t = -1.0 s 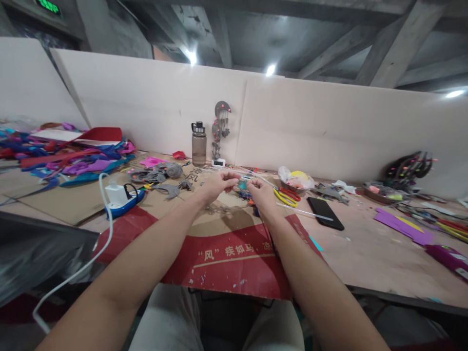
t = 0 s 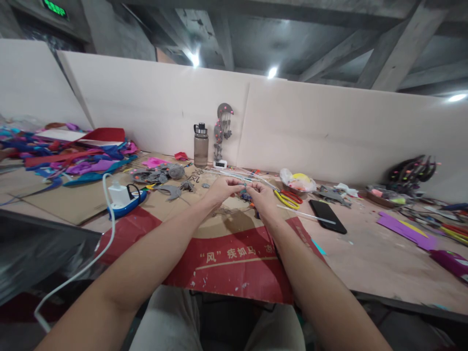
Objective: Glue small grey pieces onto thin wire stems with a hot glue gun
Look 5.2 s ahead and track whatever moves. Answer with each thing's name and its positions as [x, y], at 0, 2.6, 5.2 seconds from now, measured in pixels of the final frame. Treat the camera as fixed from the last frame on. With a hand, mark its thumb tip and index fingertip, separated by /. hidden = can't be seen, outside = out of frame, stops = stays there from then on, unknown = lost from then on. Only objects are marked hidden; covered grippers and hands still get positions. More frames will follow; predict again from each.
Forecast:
left hand: [246, 187]/[245, 187] [238, 186]/[237, 186] [236, 185]/[234, 185]

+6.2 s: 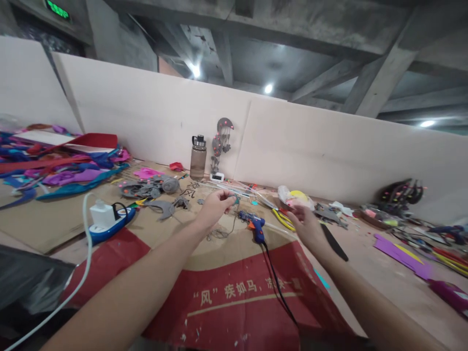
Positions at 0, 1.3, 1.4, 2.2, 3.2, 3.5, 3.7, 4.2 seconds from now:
small teal-grey piece on thin wire stem: [237, 200] [236, 204] [233, 201] [189, 169] [230, 200] [225, 191] stops
blue hot glue gun: [254, 223] hidden hidden hidden [261, 204] [261, 196] [259, 198] [253, 197]
left hand: [238, 198]/[234, 198] [235, 202]/[235, 203] [231, 199]/[231, 199] [187, 169]/[187, 170] [230, 201]/[230, 200] [226, 190]/[223, 191] stops
right hand: [290, 212]/[293, 208] [244, 210]/[242, 212] [243, 210]/[241, 215] [241, 246]/[237, 248] [255, 216]/[258, 212] [252, 209]/[257, 202] [251, 210]/[254, 200] [247, 213]/[249, 201]

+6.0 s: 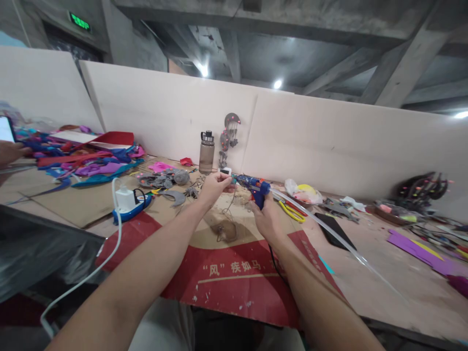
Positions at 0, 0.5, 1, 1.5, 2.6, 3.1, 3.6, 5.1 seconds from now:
small teal-grey piece on thin wire stem: [233, 180] [233, 180] [234, 180] [233, 179] [209, 161] [241, 183] [245, 187] [249, 200]
blue hot glue gun: [257, 187] [257, 187] [257, 186] [260, 186] [264, 199] [253, 206] stops
left hand: [235, 178]/[230, 179] [235, 177]/[231, 179] [235, 177]/[231, 179] [233, 177]/[230, 178] [206, 161]/[204, 162] [237, 184]/[237, 183] [244, 187]/[243, 188] [250, 197]/[250, 198]
right hand: [252, 200]/[258, 185] [252, 200]/[257, 185] [252, 200]/[256, 188] [253, 200]/[258, 187] [262, 206]/[262, 208] [253, 195]/[258, 191] [249, 192]/[251, 193] [253, 195]/[252, 199]

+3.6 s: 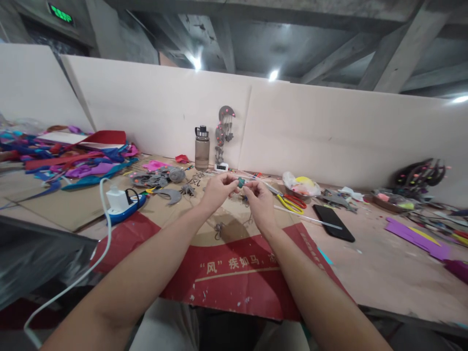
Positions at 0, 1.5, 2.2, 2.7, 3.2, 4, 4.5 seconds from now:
small teal-grey piece on thin wire stem: [241, 182] [246, 195] [253, 190] [253, 191] [251, 193] stops
left hand: [240, 182]/[239, 183] [247, 192]/[247, 193] [228, 178]/[222, 180] [233, 182]/[229, 186] [238, 179]/[230, 187] [238, 187]/[237, 190] [237, 184]/[235, 190]
right hand: [245, 187]/[247, 188] [249, 190]/[249, 193] [258, 188]/[256, 193] unknown

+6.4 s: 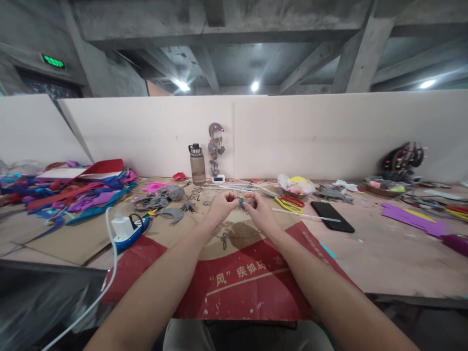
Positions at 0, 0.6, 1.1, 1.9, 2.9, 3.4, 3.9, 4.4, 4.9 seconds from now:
right hand: [244, 203]/[245, 198] [250, 201]/[249, 205] [245, 203]/[245, 206] [245, 204]/[244, 208] [247, 201]/[247, 204] [247, 201]/[244, 200] [247, 203]/[241, 203] [250, 200]/[246, 199] [248, 203]/[242, 201]

